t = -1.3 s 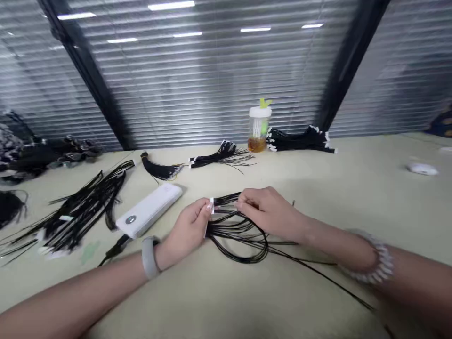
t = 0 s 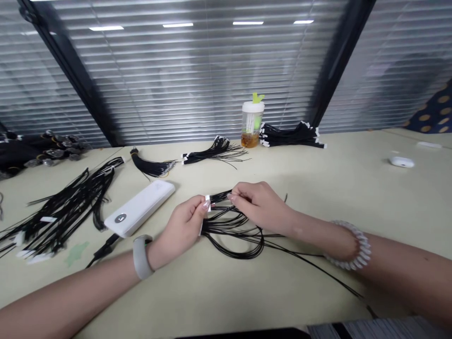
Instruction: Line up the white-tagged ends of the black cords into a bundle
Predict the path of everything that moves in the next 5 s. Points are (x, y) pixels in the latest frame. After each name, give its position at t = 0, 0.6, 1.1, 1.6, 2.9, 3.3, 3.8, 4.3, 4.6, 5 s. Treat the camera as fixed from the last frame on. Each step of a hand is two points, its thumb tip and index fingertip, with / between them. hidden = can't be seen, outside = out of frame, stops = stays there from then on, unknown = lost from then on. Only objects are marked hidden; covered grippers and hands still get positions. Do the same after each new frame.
looped black cord bundle with white connectors: (232, 225) (233, 226) (233, 226) (233, 230) (234, 234) (233, 232) (231, 225) stops
left hand: (211, 200)/(205, 217) (211, 202)/(204, 218) (211, 202)/(207, 217) (213, 206)/(205, 220) (219, 208)/(215, 223) (216, 206)/(210, 222) (211, 201)/(207, 218) stops
right hand: (233, 197)/(237, 207) (235, 199)/(238, 208) (234, 203)/(236, 211) (225, 210)/(233, 218) (228, 214)/(233, 220) (227, 211)/(233, 218) (230, 208)/(234, 207) (234, 203)/(236, 185) (238, 197)/(230, 194) (237, 198)/(228, 194)

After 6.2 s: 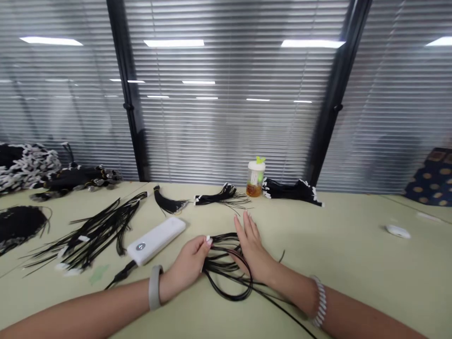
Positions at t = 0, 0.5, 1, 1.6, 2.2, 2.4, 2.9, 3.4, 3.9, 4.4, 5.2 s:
looped black cord bundle with white connectors: (227, 264) (226, 264) (228, 267) (230, 270) stops
left hand: (217, 237)/(209, 253) (213, 239)/(208, 253) (215, 242)/(207, 254) (220, 246)/(212, 259) (220, 247)/(213, 260) (219, 246)/(213, 260) (216, 245)/(215, 254) (218, 244)/(215, 255) (219, 244)/(216, 257) stops
right hand: (235, 249)/(235, 217) (227, 255)/(227, 224) (219, 270)/(216, 231) (220, 269)/(217, 230) (221, 271)/(217, 233) (222, 268)/(218, 230) (223, 269)/(217, 233) (223, 268)/(217, 234) (222, 269)/(215, 239) stops

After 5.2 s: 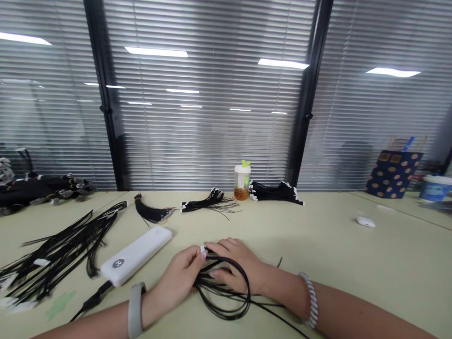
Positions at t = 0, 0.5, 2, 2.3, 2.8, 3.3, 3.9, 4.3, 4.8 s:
looped black cord bundle with white connectors: (222, 281) (223, 281) (214, 251) (218, 260) (217, 256) (216, 252) (217, 254) (220, 260) (218, 255)
left hand: (209, 251)/(208, 267) (210, 251)/(208, 267) (196, 238)/(196, 245) (199, 244)/(197, 253) (199, 242)/(201, 247) (197, 239)/(197, 249) (196, 242)/(198, 247) (199, 247)/(199, 253) (200, 243)/(198, 253)
right hand: (212, 279)/(204, 248) (212, 278)/(203, 249) (215, 270)/(214, 276) (214, 278)/(214, 291) (213, 265)/(214, 275) (217, 263)/(215, 266) (208, 270)/(214, 284) (207, 274)/(217, 291) (219, 271)/(219, 277)

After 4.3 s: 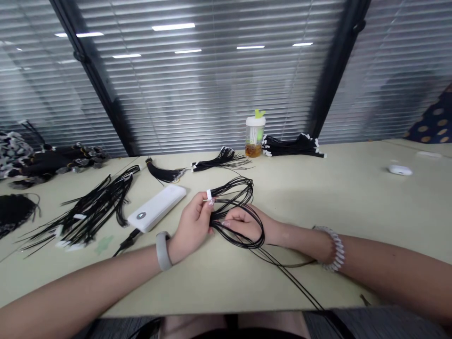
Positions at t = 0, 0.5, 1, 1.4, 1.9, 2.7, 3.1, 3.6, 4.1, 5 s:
looped black cord bundle with white connectors: (235, 212) (233, 208) (231, 204) (234, 217) (237, 227) (237, 229) stops
left hand: (213, 201)/(214, 206) (214, 197)/(213, 206) (212, 194)/(210, 206) (214, 198)/(211, 213) (222, 201)/(217, 216) (222, 200)/(217, 216) (222, 202)/(217, 217) (223, 201)/(218, 218) (221, 201)/(218, 218) (225, 204)/(219, 220)
right hand: (224, 223)/(233, 236) (234, 220)/(235, 225) (256, 172)/(249, 168) (242, 186)/(235, 180) (231, 206)/(236, 213) (234, 209)/(238, 217) (234, 210)/(236, 217) (233, 212)/(234, 217) (235, 212)/(231, 212) (233, 210)/(232, 210)

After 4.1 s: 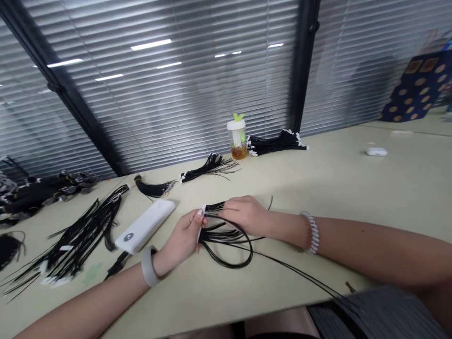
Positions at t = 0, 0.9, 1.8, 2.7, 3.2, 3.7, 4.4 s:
looped black cord bundle with white connectors: (226, 234) (229, 235) (210, 206) (223, 225) (220, 217) (226, 234) (226, 230)
left hand: (206, 210)/(206, 227) (209, 212)/(207, 229) (183, 201)/(191, 211) (195, 213)/(201, 224) (196, 208)/(202, 219) (203, 214)/(208, 227) (202, 212)/(206, 224)
right hand: (222, 218)/(220, 218) (219, 217)/(220, 216) (219, 226)/(241, 229) (218, 235)/(224, 242) (225, 210)/(235, 218) (232, 183)/(223, 181) (225, 208)/(233, 216)

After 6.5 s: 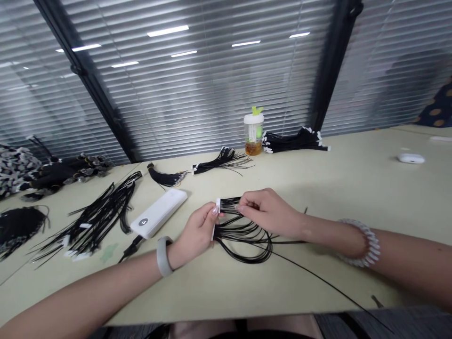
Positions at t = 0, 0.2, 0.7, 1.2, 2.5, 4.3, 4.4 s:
looped black cord bundle with white connectors: (243, 232) (243, 231) (243, 232) (243, 232) (244, 238) (238, 217) (238, 217)

